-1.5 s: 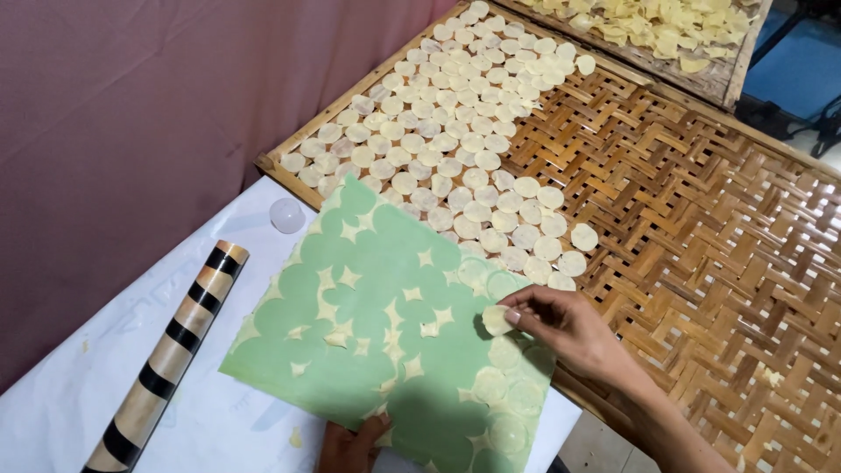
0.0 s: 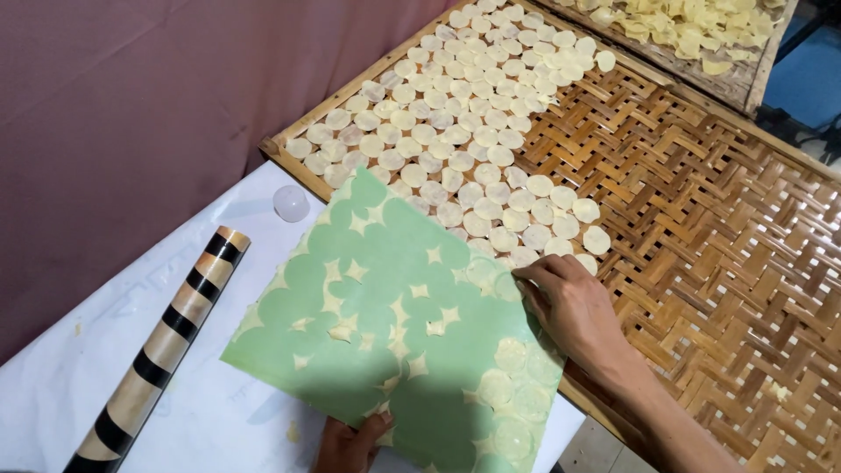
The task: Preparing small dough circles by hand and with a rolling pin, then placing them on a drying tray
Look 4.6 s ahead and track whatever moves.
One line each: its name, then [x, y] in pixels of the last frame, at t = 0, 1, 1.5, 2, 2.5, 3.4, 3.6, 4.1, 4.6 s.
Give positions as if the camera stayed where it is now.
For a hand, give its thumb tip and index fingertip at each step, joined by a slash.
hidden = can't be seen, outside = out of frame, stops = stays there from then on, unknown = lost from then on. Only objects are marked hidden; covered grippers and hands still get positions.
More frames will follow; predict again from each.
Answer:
green plastic sheet: [397, 328] [399, 331] [399, 330] [400, 324] [393, 328] [395, 329] [400, 325] [402, 325] [379, 322]
pale dough circle: [510, 284] [514, 287] [513, 285] [605, 226] [611, 222] stops
pale dough circle: hidden hidden hidden hidden [543, 309] [524, 285] [524, 210] [529, 163] [528, 162]
left hand: [382, 424]/[381, 400] [385, 423]/[383, 390] [383, 422]/[380, 392] [381, 421]/[372, 384] [379, 426]/[370, 390] [380, 422]/[377, 394] [379, 416]/[377, 392] [381, 417]/[379, 393] [376, 410]/[374, 385]
right hand: [522, 289]/[519, 271] [516, 287]/[523, 284] [518, 296]/[520, 291] [613, 225]/[614, 218] [553, 302]/[542, 293] [537, 284]/[530, 275] [532, 200]/[534, 202] [532, 151]/[532, 147] [525, 281]/[525, 270]

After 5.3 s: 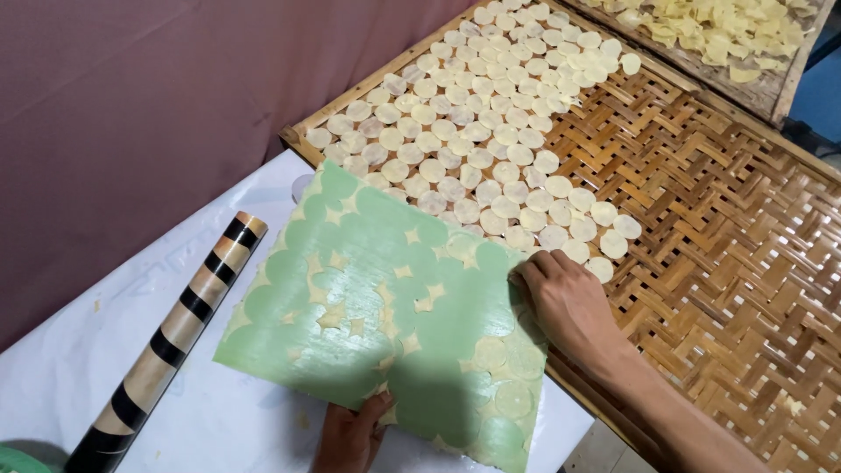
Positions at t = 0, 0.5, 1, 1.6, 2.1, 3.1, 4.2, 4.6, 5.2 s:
pale dough circle: [520, 268] [538, 233] [523, 249] [525, 276] [489, 302] [504, 256] [577, 169] stops
right hand: [521, 284]/[523, 267] [551, 223]/[545, 227] [533, 244]/[523, 255] [534, 266]/[520, 280] [500, 294]/[493, 308] [510, 249]/[516, 254] [593, 164]/[591, 165] [492, 254]/[486, 245] [521, 267]/[507, 244]

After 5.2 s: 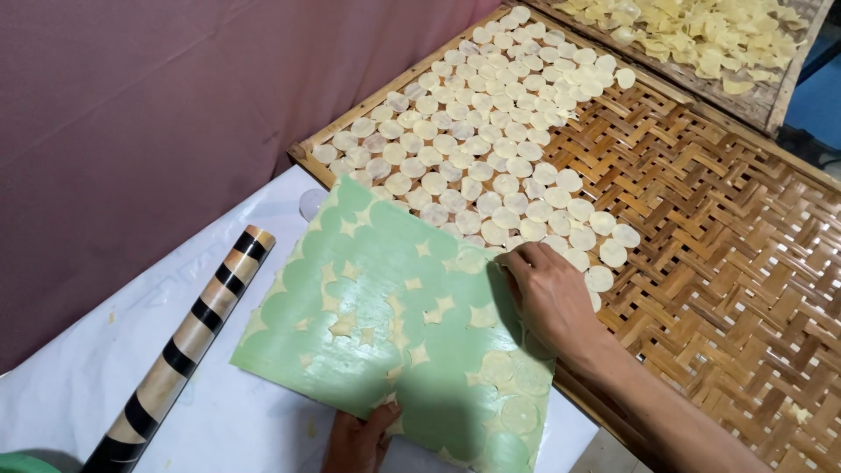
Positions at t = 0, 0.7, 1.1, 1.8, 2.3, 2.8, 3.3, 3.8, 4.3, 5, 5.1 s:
pale dough circle: [474, 259] [470, 253] [467, 252] [462, 256] [505, 251] [589, 194] stops
pale dough circle: hidden hidden hidden hidden hidden hidden [547, 314] [553, 313] [580, 252] [614, 203] [614, 203]
right hand: [518, 277]/[504, 255] [485, 253]/[485, 251] [478, 260]/[480, 256] [472, 262]/[469, 259] [511, 249]/[508, 245] [598, 190]/[601, 188] [543, 265]/[552, 264] [554, 309]/[566, 308] [593, 245]/[598, 245] [570, 262]/[568, 255] [560, 300]/[558, 293]

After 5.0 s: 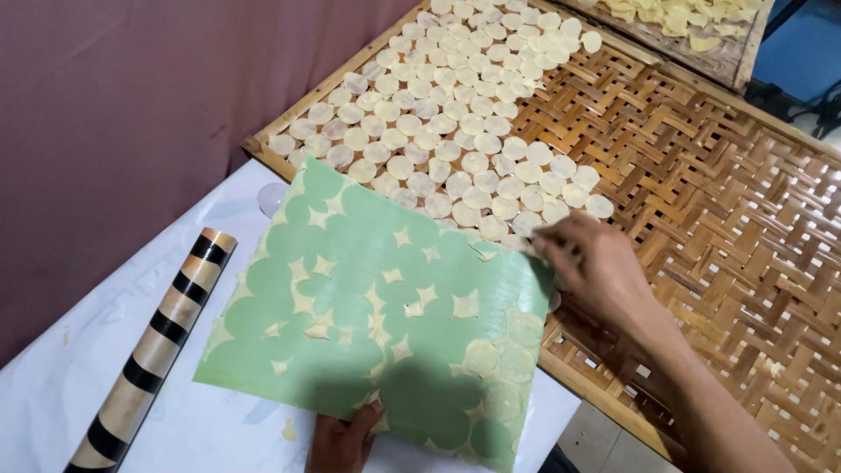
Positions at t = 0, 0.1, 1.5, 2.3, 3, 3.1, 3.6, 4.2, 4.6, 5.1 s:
green plastic sheet: [374, 318] [373, 319] [375, 316] [359, 316] [356, 309] [356, 312] [358, 310] [358, 313] [360, 313] [374, 324]
pale dough circle: [524, 328] [524, 327] [608, 187] [606, 196] stops
pale dough circle: hidden hidden hidden hidden hidden [498, 337] [497, 336] [521, 288] [524, 186] [527, 132]
left hand: [373, 410]/[371, 387] [374, 412]/[370, 385] [371, 407]/[361, 379] [371, 406]/[364, 373] [369, 405]/[365, 378] [369, 405]/[363, 377] [370, 407]/[362, 376] [367, 404]/[358, 378] [367, 403]/[352, 366] [372, 413]/[360, 386]
right hand: [543, 243]/[541, 236] [534, 282]/[533, 275] [620, 179]/[619, 177] [516, 349]/[506, 328] [509, 307]/[515, 303] [500, 293]/[512, 290] [499, 340]/[507, 327] [526, 285]/[520, 276] [528, 171]/[526, 167] [526, 125]/[529, 116]

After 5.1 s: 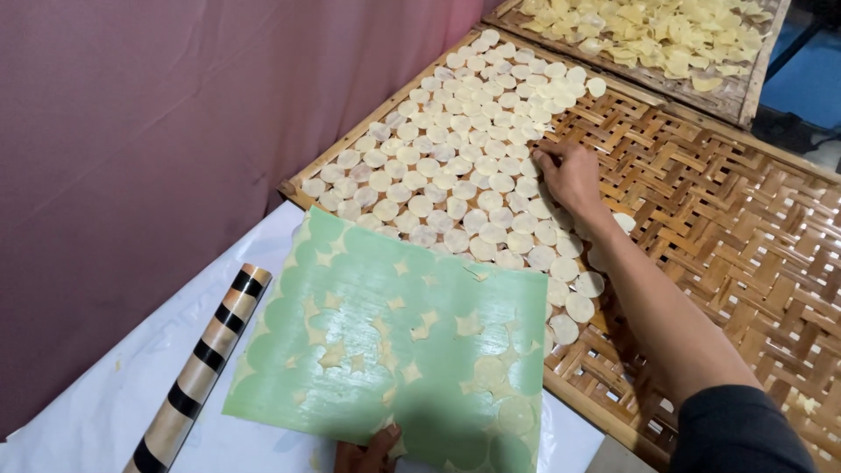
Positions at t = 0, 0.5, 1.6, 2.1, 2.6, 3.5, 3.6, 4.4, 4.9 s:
green plastic sheet: [393, 347] [388, 346] [387, 342] [388, 344] [386, 344] [381, 343] [380, 341] stops
pale dough circle: [489, 372] [491, 372] [485, 373] [485, 342] [519, 252] [547, 173] stops
pale dough circle: hidden [513, 413] hidden [510, 414] [511, 413] [513, 405] [509, 401] stops
right hand: [537, 156]/[540, 147] [503, 341]/[500, 339] [486, 371]/[493, 362] [493, 339]/[488, 330] [529, 246]/[528, 241] [518, 275]/[514, 267] [514, 359]/[512, 358] [525, 363]/[507, 341] [523, 349]/[508, 324]

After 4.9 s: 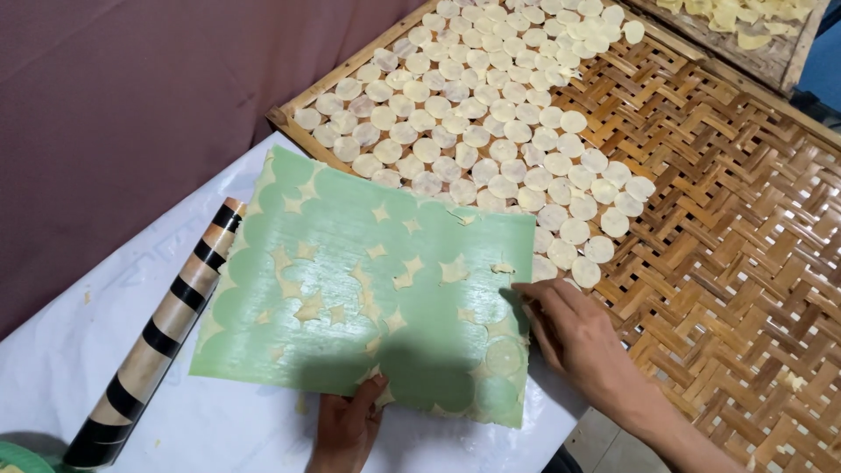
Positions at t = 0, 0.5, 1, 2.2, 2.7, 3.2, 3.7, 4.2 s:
green plastic sheet: [369, 290] [370, 291] [371, 292] [379, 297] [358, 293] [348, 314] [315, 375] [291, 416]
pale dough circle: [505, 357] [503, 356] [500, 355] [596, 138] [589, 154] [589, 154] [589, 154] hidden
left hand: [377, 384]/[372, 353] [379, 383]/[377, 360] [379, 384]/[376, 352] [381, 386]/[369, 349] [373, 386]/[372, 364] [315, 403]/[316, 387] [265, 462]/[246, 445] [209, 446]/[210, 412]
right hand: [531, 312]/[517, 286] [504, 353]/[503, 340] [498, 359]/[499, 347] [598, 134]/[610, 110] [505, 345]/[496, 330] [480, 388]/[479, 343] [428, 428]/[423, 420] [347, 395]/[329, 387]

